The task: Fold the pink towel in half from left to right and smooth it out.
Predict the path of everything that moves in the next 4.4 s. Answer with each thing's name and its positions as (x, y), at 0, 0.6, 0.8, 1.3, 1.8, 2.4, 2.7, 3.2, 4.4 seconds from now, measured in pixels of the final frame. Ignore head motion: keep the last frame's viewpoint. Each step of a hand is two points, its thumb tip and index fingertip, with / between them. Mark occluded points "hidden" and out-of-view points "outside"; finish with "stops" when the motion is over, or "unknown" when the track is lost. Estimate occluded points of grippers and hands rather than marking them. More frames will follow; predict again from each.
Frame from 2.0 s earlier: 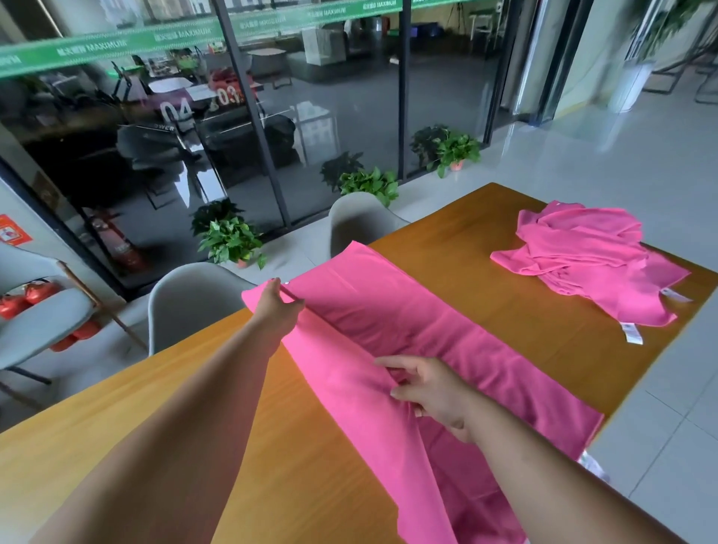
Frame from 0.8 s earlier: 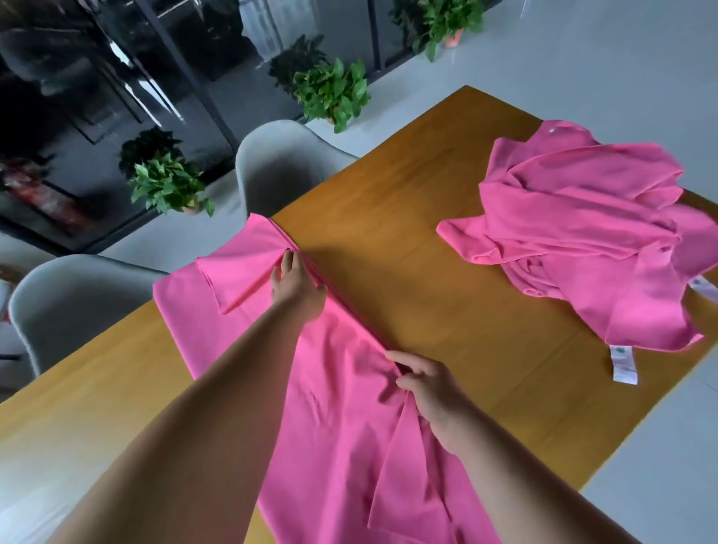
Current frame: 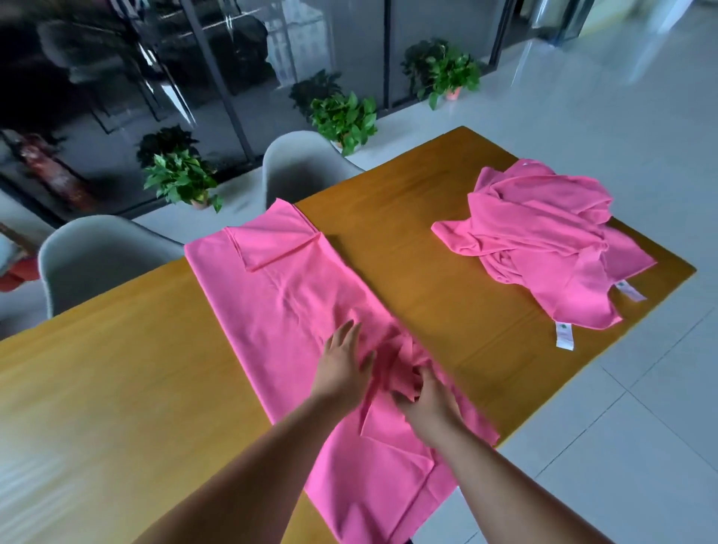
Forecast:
pink towel: (331, 342) (316, 358) (329, 355) (346, 359) (348, 357) (353, 371) (353, 370) (350, 374) (351, 379)
left hand: (370, 353)/(357, 324) (393, 434)/(377, 410) (417, 429)/(417, 437) (465, 470)/(446, 432) outside/(373, 525) outside outside outside outside
right hand: (385, 392)/(407, 370) (410, 393)/(417, 385) (426, 391)/(429, 401) (459, 403)/(454, 394) (482, 425)/(483, 417) (487, 430)/(499, 433) (488, 436)/(506, 442) (494, 439)/(505, 451) (494, 453)/(497, 443)

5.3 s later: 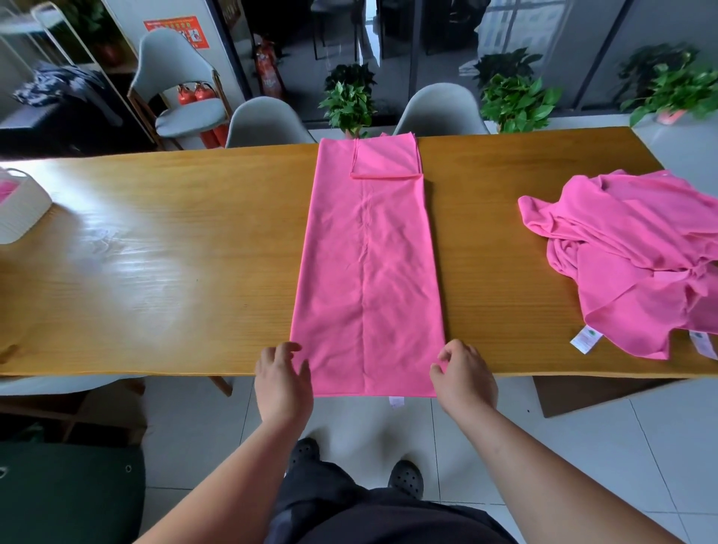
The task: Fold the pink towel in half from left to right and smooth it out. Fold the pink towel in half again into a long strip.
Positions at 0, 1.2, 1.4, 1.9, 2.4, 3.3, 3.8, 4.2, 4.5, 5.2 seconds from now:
pink towel: (367, 260) (359, 235) (367, 226) (369, 207) (374, 202) (366, 192) (366, 193) (365, 196) (364, 196) (366, 214)
left hand: (305, 364)/(299, 351) (353, 253)/(355, 237) (363, 231)/(362, 214) (368, 195)/(366, 178) (370, 163)/(364, 146) (358, 155)/(341, 143) (354, 153)/(334, 142) (351, 155)/(332, 143) (356, 189)/(338, 173) (359, 226)/(343, 206)
right hand: (438, 363)/(443, 359) (395, 253)/(398, 248) (392, 230)/(393, 224) (383, 187)/(373, 177) (406, 154)/(407, 142) (385, 152)/(400, 140) (385, 149)/(402, 135) (380, 149)/(398, 137) (377, 187)/(395, 172) (375, 225)/(390, 204)

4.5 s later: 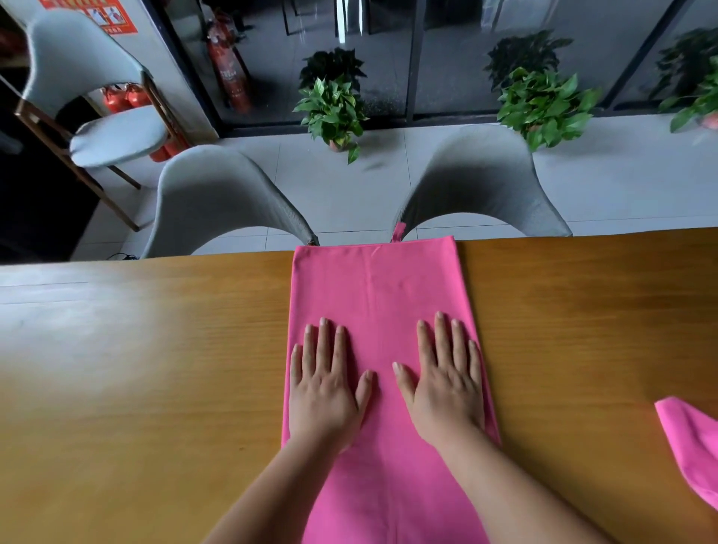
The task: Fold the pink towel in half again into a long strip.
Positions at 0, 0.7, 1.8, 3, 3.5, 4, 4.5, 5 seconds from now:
pink towel: (387, 421) (397, 487) outside outside outside outside (365, 539) (364, 542)
left hand: (367, 371)/(333, 330) (380, 478)/(347, 419) outside/(291, 542) outside/(300, 511) outside/(281, 495) (273, 485)/(298, 430) (282, 428)/(284, 391) (285, 387)/(292, 365)
right hand: (402, 365)/(430, 326) (408, 466)/(430, 409) outside outside outside outside outside/(298, 536) outside

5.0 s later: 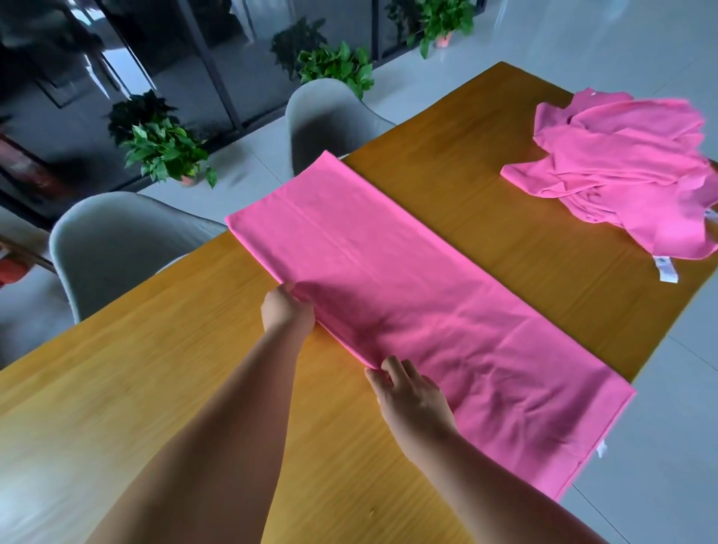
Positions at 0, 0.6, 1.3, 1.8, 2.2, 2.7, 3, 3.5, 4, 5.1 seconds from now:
pink towel: (413, 308) (405, 322) (451, 291) (457, 295) (453, 297) (464, 313) (496, 317) (531, 329) (543, 334) (535, 340)
left hand: (303, 295)/(296, 286) (292, 279)/(273, 263) (391, 216)/(360, 196) (420, 253)/(391, 231) (483, 355)/(455, 316) (528, 426)/(496, 378) (537, 446)/(503, 412) (564, 459)/(562, 474) (569, 463)/(575, 473) (568, 435)/(534, 400)
right hand: (393, 417)/(374, 382) (396, 389)/(364, 358) (474, 299)/(459, 278) (481, 297)/(467, 280) (523, 342)/(519, 315) (567, 372)/(567, 364) (579, 391)/(592, 384) (610, 399)/(630, 406) (616, 404)/(637, 409) (583, 397)/(561, 384)

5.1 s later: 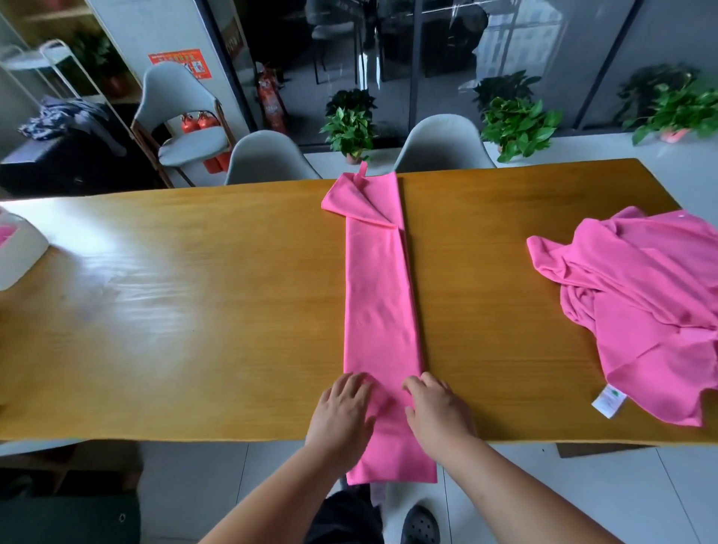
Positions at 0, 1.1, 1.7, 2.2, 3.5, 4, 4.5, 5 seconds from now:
pink towel: (379, 314) (369, 271) (375, 248) (377, 245) (377, 245) (379, 256) (379, 260) (379, 270)
left hand: (376, 413)/(374, 376) (361, 240)/(360, 221) (365, 196)/(361, 182) (350, 177)/(353, 177) (365, 194)/(358, 174) (373, 220)/(362, 203) (373, 263)/(364, 241) (374, 317)/(364, 289)
right hand: (409, 401)/(403, 384) (383, 251)/(385, 234) (381, 199)/(372, 187) (391, 184)/(388, 170) (384, 193)/(395, 174) (384, 222)/(398, 207) (381, 261)/(400, 240) (385, 320)/(402, 288)

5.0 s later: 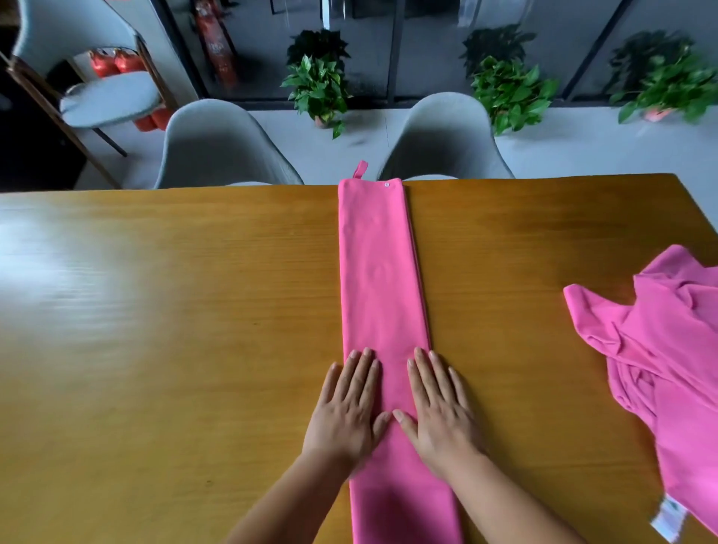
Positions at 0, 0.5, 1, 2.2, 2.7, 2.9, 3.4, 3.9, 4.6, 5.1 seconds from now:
pink towel: (387, 337) (385, 337) (388, 352) (404, 394) (407, 409) (407, 418) (409, 424) (410, 427) (412, 429) (410, 418)
left hand: (386, 411)/(369, 365) (388, 469)/(377, 414) (391, 510)/(383, 445) outside outside outside outside outside outside outside
right hand: (399, 410)/(418, 362) (399, 469)/(416, 414) (412, 495)/(423, 435) outside outside outside outside outside outside outside/(483, 543)

